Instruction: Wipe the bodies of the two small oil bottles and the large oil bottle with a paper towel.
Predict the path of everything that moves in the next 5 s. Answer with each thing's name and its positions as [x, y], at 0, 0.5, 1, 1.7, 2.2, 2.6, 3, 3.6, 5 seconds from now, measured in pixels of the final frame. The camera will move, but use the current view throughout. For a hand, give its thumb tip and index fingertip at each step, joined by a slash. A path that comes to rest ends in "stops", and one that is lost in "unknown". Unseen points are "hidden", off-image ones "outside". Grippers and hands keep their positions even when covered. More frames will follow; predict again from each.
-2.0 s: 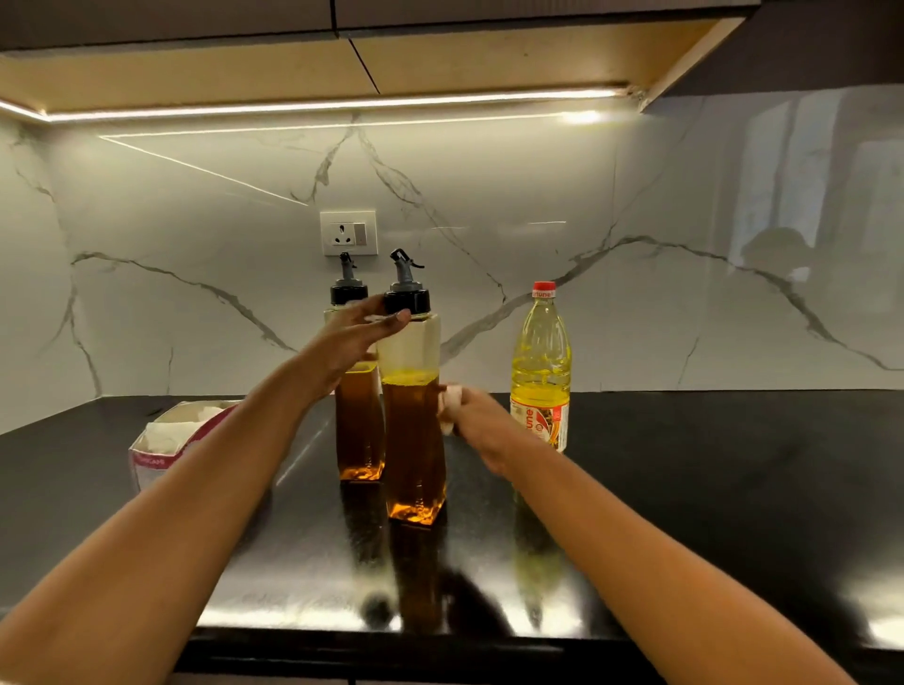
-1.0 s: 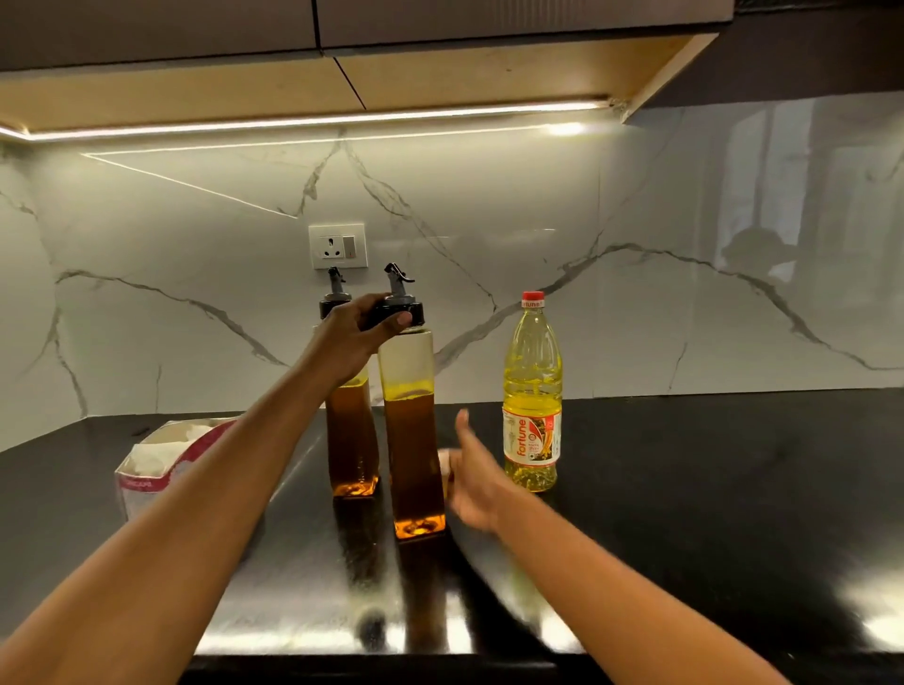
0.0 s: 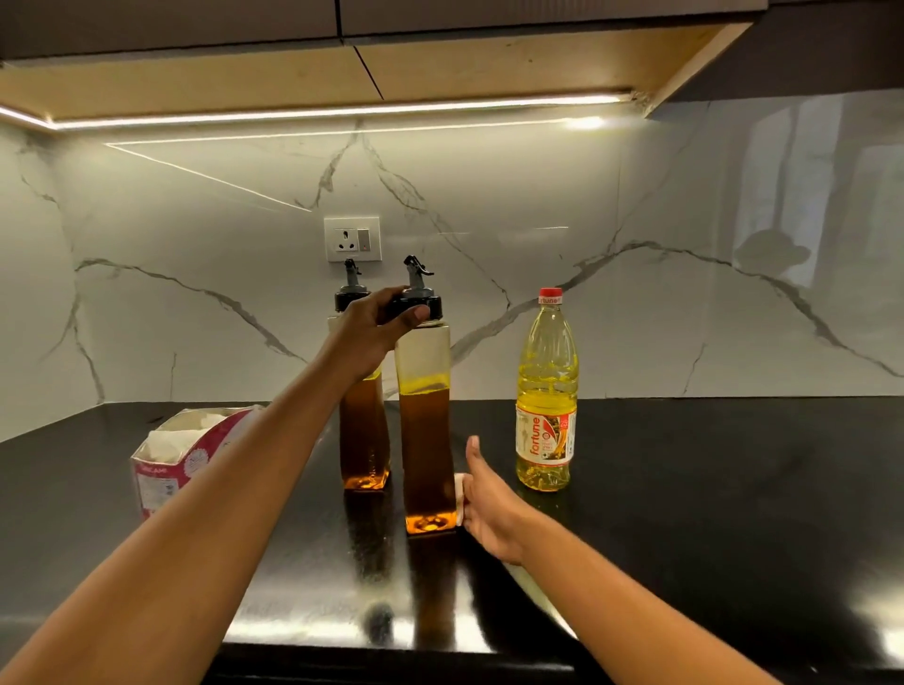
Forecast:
crumpled white paper towel: [460, 496] [457, 457] [461, 477] [453, 438] [452, 416] [446, 340] [451, 415] [458, 494] [458, 492]
left hand: [421, 307]/[417, 289] [418, 307]/[418, 288] [444, 299]/[419, 302] [413, 305]/[423, 287] [410, 303]/[428, 288] [408, 300]/[428, 287] [410, 301]/[431, 288] [445, 290]/[413, 294] [408, 301]/[427, 282]
right hand: [464, 436]/[410, 475] [461, 409]/[429, 423] [460, 486]/[433, 475] [464, 387]/[418, 415] [483, 371]/[422, 394] [473, 291]/[420, 304] [475, 362]/[421, 385] [445, 506]/[423, 505] [464, 428]/[403, 472]

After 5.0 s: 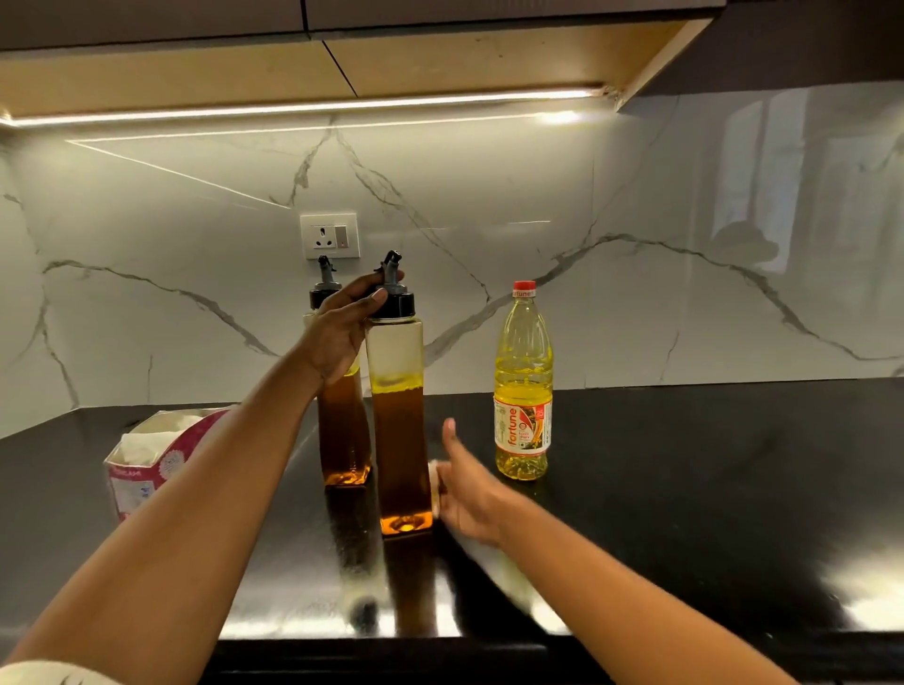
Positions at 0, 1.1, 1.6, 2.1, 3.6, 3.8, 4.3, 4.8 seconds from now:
crumpled white paper towel: [435, 484] [435, 472] [435, 358] [445, 421] [427, 312] [433, 311] [422, 304] [427, 304]
left hand: [382, 297]/[400, 278] [427, 367]/[369, 323] [388, 371]/[384, 340] [396, 410]/[384, 362] [411, 452]/[396, 408] [427, 460]/[388, 398] [425, 472]/[402, 426] [413, 484]/[407, 433]
right hand: [439, 422]/[381, 467] [440, 432]/[399, 461] [446, 331]/[413, 344] [447, 428]/[434, 413] [426, 303]/[407, 298] [431, 300]/[415, 297] [426, 303]/[415, 276] [429, 312]/[423, 278]

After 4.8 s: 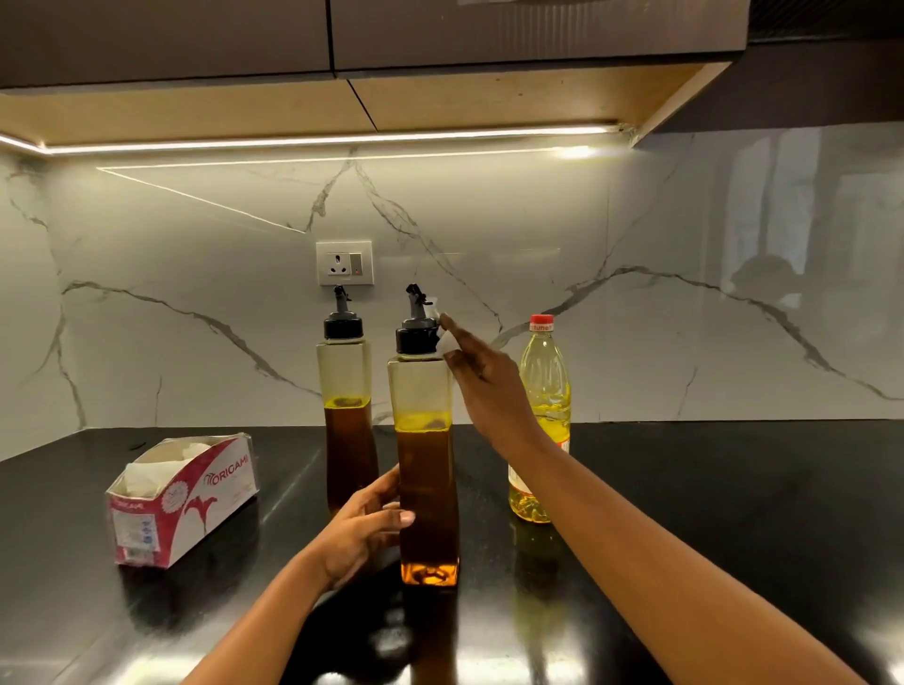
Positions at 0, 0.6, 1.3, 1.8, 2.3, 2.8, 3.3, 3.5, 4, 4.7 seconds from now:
crumpled white paper towel: [445, 339] [446, 340] [440, 330] [442, 337] [455, 345] [462, 351] [459, 341] [455, 341] [463, 338] [456, 326]
left hand: [425, 529]/[418, 470] [467, 512]/[410, 431] [420, 521]/[417, 458] [406, 521]/[418, 468] [461, 517]/[403, 427] [444, 504]/[405, 426] [427, 490]/[398, 426] [456, 506]/[410, 427] [447, 500]/[424, 444] [437, 503]/[427, 457]
right hand: [446, 347]/[441, 312] [448, 354]/[448, 310] [439, 339]/[430, 318] [437, 332]/[417, 339] [446, 347]/[439, 332] [483, 342]/[444, 330] [454, 345]/[442, 327] [453, 337]/[445, 334] [458, 339]/[439, 336] [452, 328]/[442, 315]

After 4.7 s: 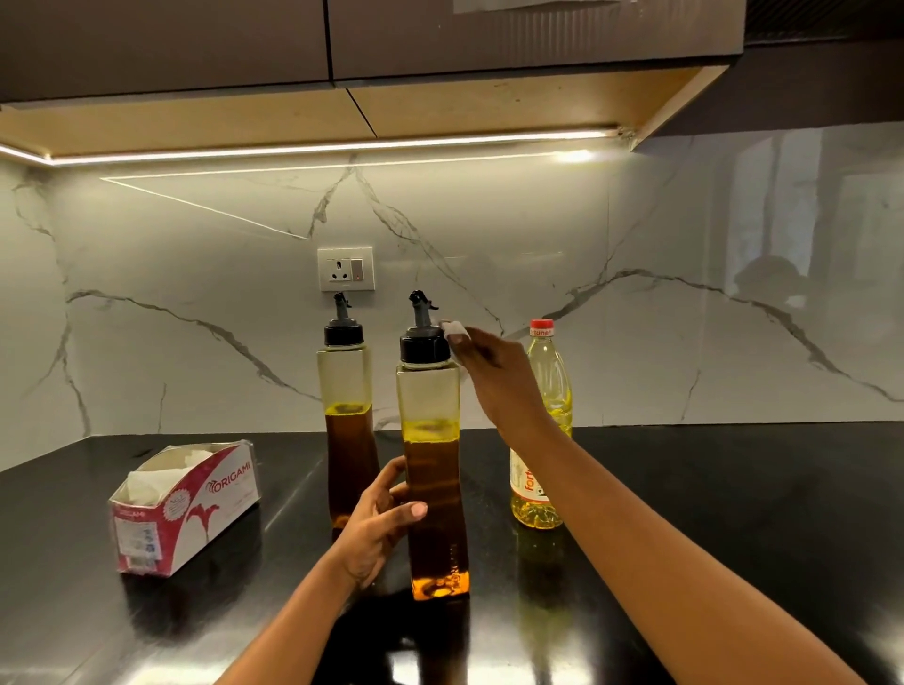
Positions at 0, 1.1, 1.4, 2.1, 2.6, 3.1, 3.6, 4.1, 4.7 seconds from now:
square oil dispenser with black spout: [432, 465] [435, 468] [432, 467] [430, 426] stops
large oil bottle with red cap: [551, 412] [551, 412] [551, 412] [551, 412] [551, 412] [555, 426] [516, 461] [494, 469] [500, 471]
crumpled white paper towel: [455, 332] [468, 359] [469, 488] [461, 498] [527, 438] [593, 419] [569, 426] [491, 360] [492, 361]
left hand: [437, 510]/[427, 463] [435, 515]/[430, 465] [438, 527]/[419, 465] [428, 503]/[407, 461] [444, 429]/[445, 409] [562, 337]/[543, 316] [497, 355]/[498, 324] [469, 357]/[481, 317] [480, 357]/[494, 320]
right hand: [451, 335]/[440, 321] [463, 360]/[452, 341] [464, 494]/[460, 463] [454, 500]/[455, 477] [524, 446]/[519, 418] [589, 427]/[600, 411] [569, 430]/[588, 415] [496, 365]/[490, 347] [491, 356]/[488, 343]

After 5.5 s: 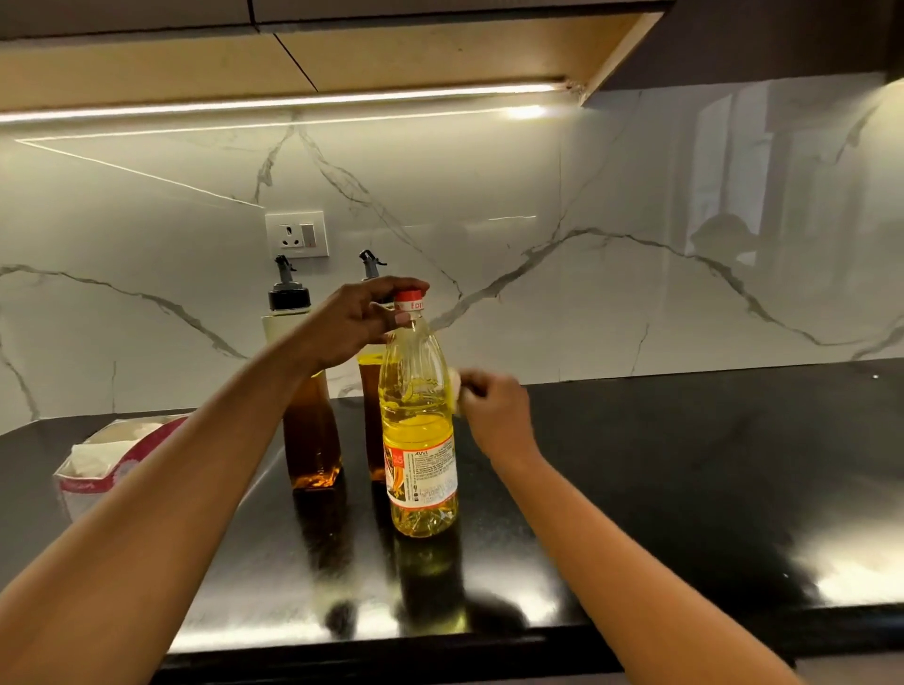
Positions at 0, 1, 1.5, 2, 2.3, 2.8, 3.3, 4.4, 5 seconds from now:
large oil bottle with red cap: [417, 417] [412, 419] [406, 419] [403, 421] stops
crumpled white paper towel: [455, 388] [460, 478] [449, 398] [417, 322] [446, 463] [412, 327] [446, 495] [441, 424] [447, 469]
left hand: [407, 319]/[426, 283] [399, 317]/[418, 282] [386, 298]/[401, 271] [393, 307]/[397, 274] [384, 307]/[392, 274] [374, 311]/[389, 289] [377, 308]/[388, 275] [374, 304]/[374, 294] [388, 308]/[376, 293]
right hand: [451, 385]/[439, 390] [468, 468]/[453, 466] [449, 395]/[440, 391] [417, 315]/[414, 307] [454, 452]/[437, 449] [410, 319]/[406, 311] [455, 487]/[437, 483] [445, 412]/[436, 407] [454, 466]/[445, 457]

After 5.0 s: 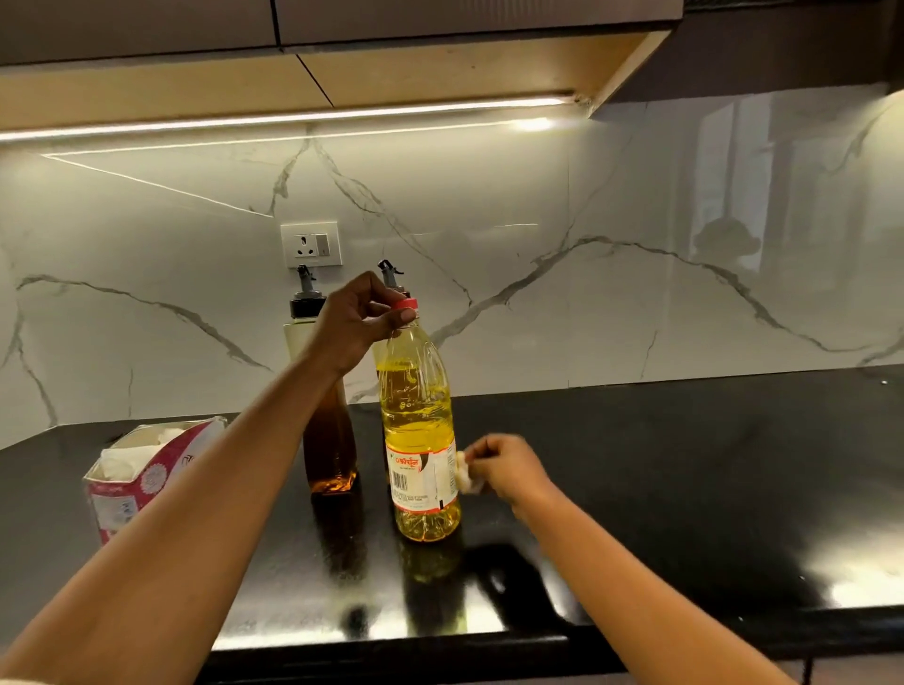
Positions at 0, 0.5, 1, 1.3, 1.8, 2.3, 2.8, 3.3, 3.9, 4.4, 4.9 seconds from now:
large oil bottle with red cap: [418, 422] [418, 422] [419, 424] [419, 424] [411, 423] [399, 428] [400, 427] [404, 427] stops
crumpled white paper towel: [465, 473] [436, 340] [466, 512] [448, 366] [456, 479] [421, 333] [447, 519] [414, 332] [453, 507] [425, 325] [456, 502]
left hand: [409, 316]/[398, 302] [402, 316]/[409, 289] [400, 313]/[418, 282] [412, 314]/[425, 286] [417, 307]/[414, 297] [391, 316]/[396, 304] [395, 312]/[396, 296] [390, 314]/[394, 303] [405, 313]/[402, 302] [407, 314]/[415, 296] [403, 310]/[417, 289]
right hand: [471, 470]/[462, 462] [433, 330]/[432, 320] [476, 513]/[462, 505] [454, 361]/[448, 353] [461, 476]/[453, 468] [430, 327]/[425, 317] [451, 517]/[440, 510] [426, 326]/[418, 318] [451, 502]/[435, 499] [421, 320]/[425, 307] [461, 501]/[444, 490]

